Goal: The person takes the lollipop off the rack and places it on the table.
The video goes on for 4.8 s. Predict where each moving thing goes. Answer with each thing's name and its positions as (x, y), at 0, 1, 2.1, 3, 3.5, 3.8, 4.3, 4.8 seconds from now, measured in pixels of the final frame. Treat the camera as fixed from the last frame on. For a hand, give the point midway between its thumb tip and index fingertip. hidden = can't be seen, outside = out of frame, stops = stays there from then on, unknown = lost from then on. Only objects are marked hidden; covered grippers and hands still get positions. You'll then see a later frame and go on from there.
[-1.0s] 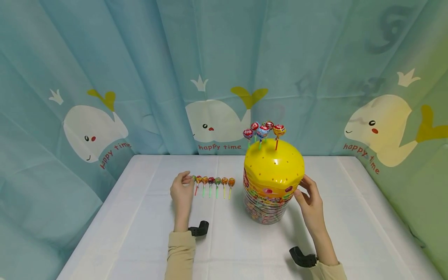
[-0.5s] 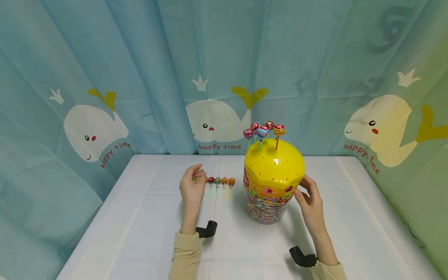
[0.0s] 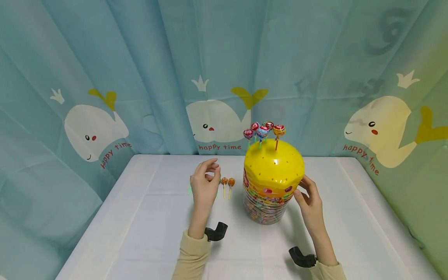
blue-wrapped lollipop: (262, 133) (262, 133) (262, 132) (237, 138) (217, 153) (204, 153) (184, 160) (182, 169)
left hand: (218, 164) (252, 144) (261, 138) (234, 144) (215, 159) (203, 160) (183, 166) (179, 174)

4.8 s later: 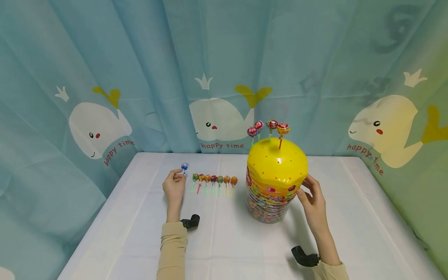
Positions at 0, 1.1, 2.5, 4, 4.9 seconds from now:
blue-wrapped lollipop: (185, 167) (188, 177) hidden (189, 177) (189, 177)
left hand: (182, 173) (183, 182) (198, 163) (245, 138) (251, 136)

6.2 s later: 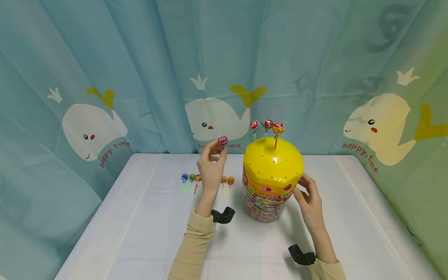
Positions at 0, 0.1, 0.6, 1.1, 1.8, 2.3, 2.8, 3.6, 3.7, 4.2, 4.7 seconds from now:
purple-wrapped lollipop: (223, 142) (219, 144) (202, 151) (187, 155) (173, 166) (175, 172) (177, 175) stops
left hand: (223, 145) (219, 148) (202, 156) (186, 160) (171, 170) (172, 177) (173, 179) (175, 181) (175, 181) (170, 177) (172, 166)

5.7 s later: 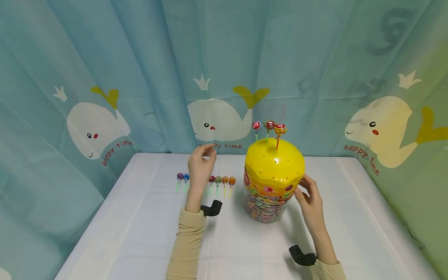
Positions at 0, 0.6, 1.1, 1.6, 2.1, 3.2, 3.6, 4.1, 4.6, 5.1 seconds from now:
pink and blue lollipop: (256, 126) (256, 126) (256, 126) (256, 126) (256, 126) (248, 124) (240, 133) (226, 146) (213, 158) (194, 161)
left hand: (214, 149) (230, 141) (244, 137) (252, 132) (256, 132) (249, 130) (239, 140) (225, 152) (212, 163) (193, 166)

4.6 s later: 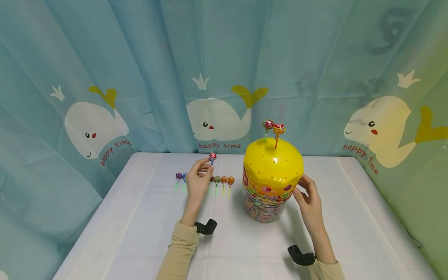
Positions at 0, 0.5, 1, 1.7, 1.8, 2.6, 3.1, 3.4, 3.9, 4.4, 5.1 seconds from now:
pink and blue lollipop: (212, 158) (192, 160) (174, 164) (170, 173) (171, 174) stops
left hand: (211, 163) (191, 166) (173, 169) (168, 178) (168, 179) (167, 182) (166, 181) (167, 177) (176, 167) (194, 158) (221, 145)

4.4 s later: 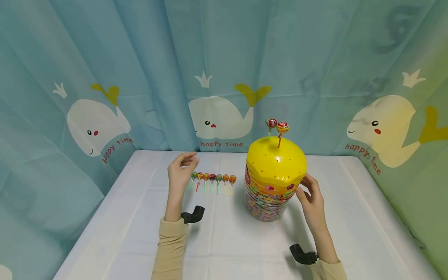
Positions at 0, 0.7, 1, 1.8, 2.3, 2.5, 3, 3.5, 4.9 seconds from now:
green and red lollipop: (272, 124) (272, 124) (272, 124) (272, 124) (271, 124) (271, 124) (270, 119) (253, 120) (204, 151)
left hand: (196, 156) (223, 144) (238, 139) (265, 132) (269, 130) (270, 130) (269, 126) (255, 128) (203, 156)

